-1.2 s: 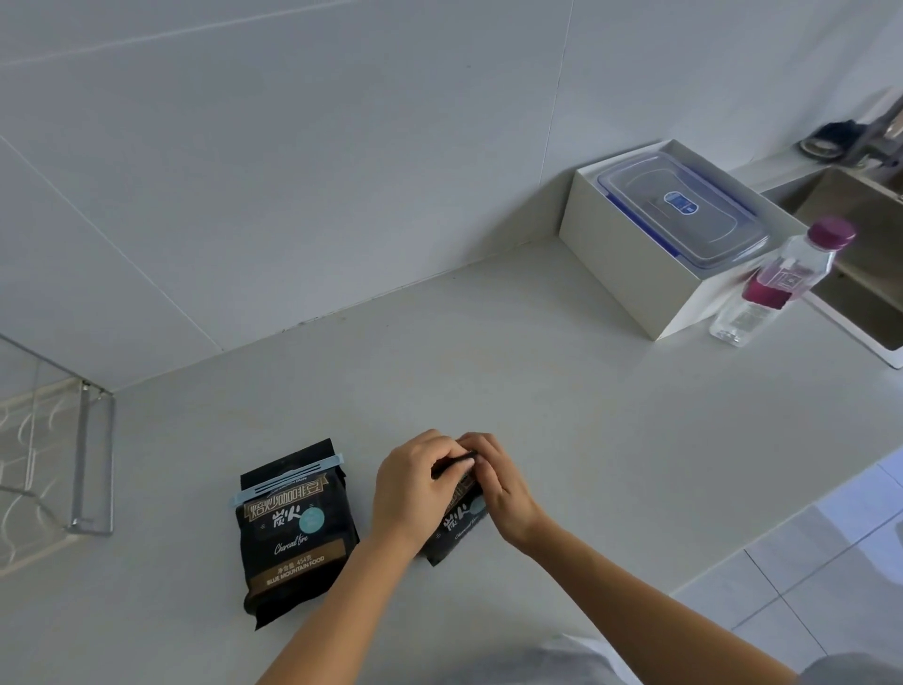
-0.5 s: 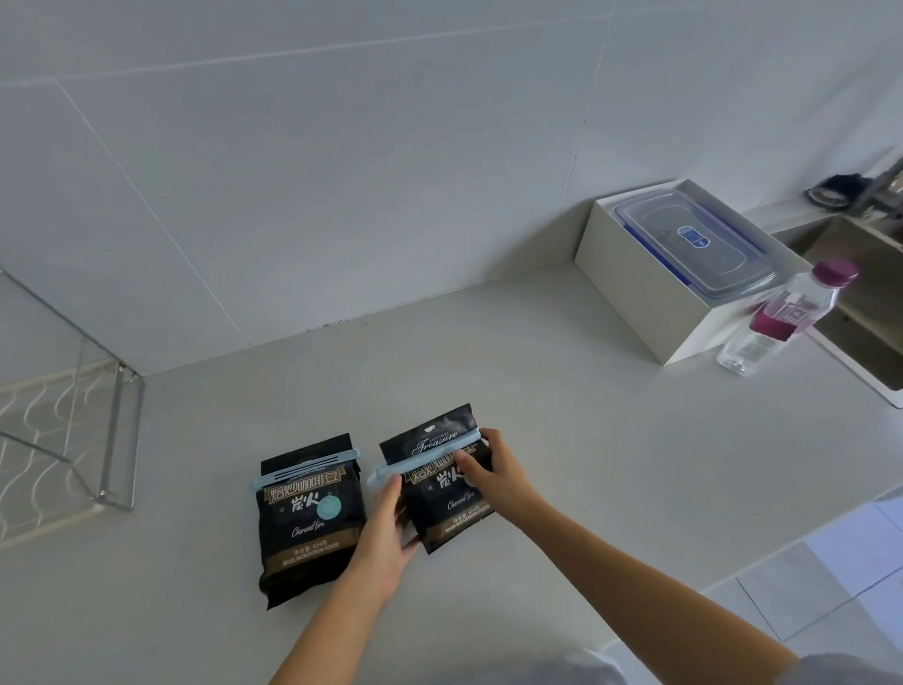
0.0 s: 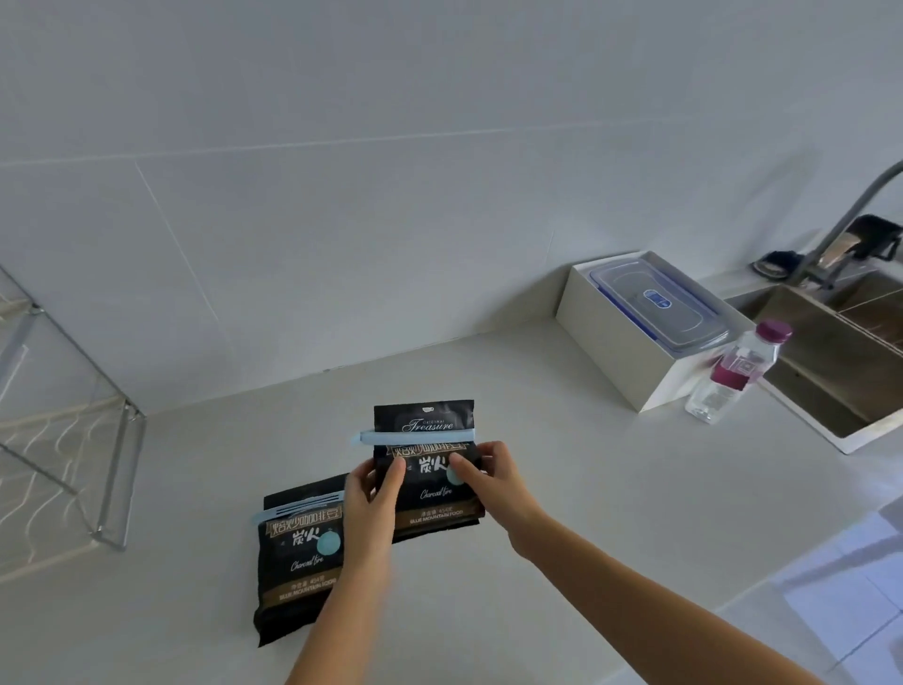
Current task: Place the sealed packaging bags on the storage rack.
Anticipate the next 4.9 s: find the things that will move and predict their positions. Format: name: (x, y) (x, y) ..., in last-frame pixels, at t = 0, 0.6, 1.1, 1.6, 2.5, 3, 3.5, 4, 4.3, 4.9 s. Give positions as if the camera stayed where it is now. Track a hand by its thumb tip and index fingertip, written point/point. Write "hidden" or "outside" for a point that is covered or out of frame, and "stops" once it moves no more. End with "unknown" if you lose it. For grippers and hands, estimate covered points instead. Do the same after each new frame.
black coffee bag with blue sealing clip: (427, 470) (210, 450) outside outside outside outside stops
black coffee bag with blue sealing clip: (303, 554) (303, 554) (303, 554) (303, 554) (303, 554) (303, 554) (311, 554) (217, 473) outside outside
left hand: (401, 457)/(384, 455) (149, 496)/(106, 469) outside outside outside outside (288, 548)/(289, 527) (197, 479)/(187, 447) outside outside
right hand: (451, 453)/(467, 455) (219, 460)/(255, 436) outside outside outside (48, 346)/(69, 294) (341, 519)/(364, 514) (255, 457)/(265, 436) outside outside

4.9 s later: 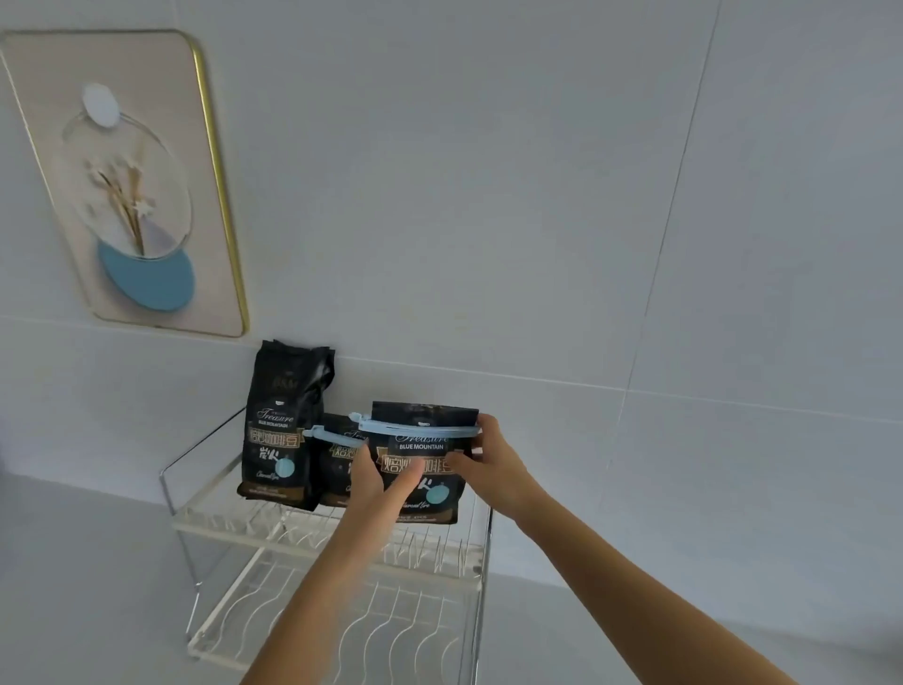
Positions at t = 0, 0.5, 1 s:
black coffee bag with blue sealing clip: (422, 463) (449, 464) (457, 470)
left hand: (426, 453)/(384, 419) (446, 456)/(407, 434) (464, 429)/(416, 383)
right hand: (448, 452)/(458, 421) (471, 463)/(488, 422) (469, 433)/(504, 378)

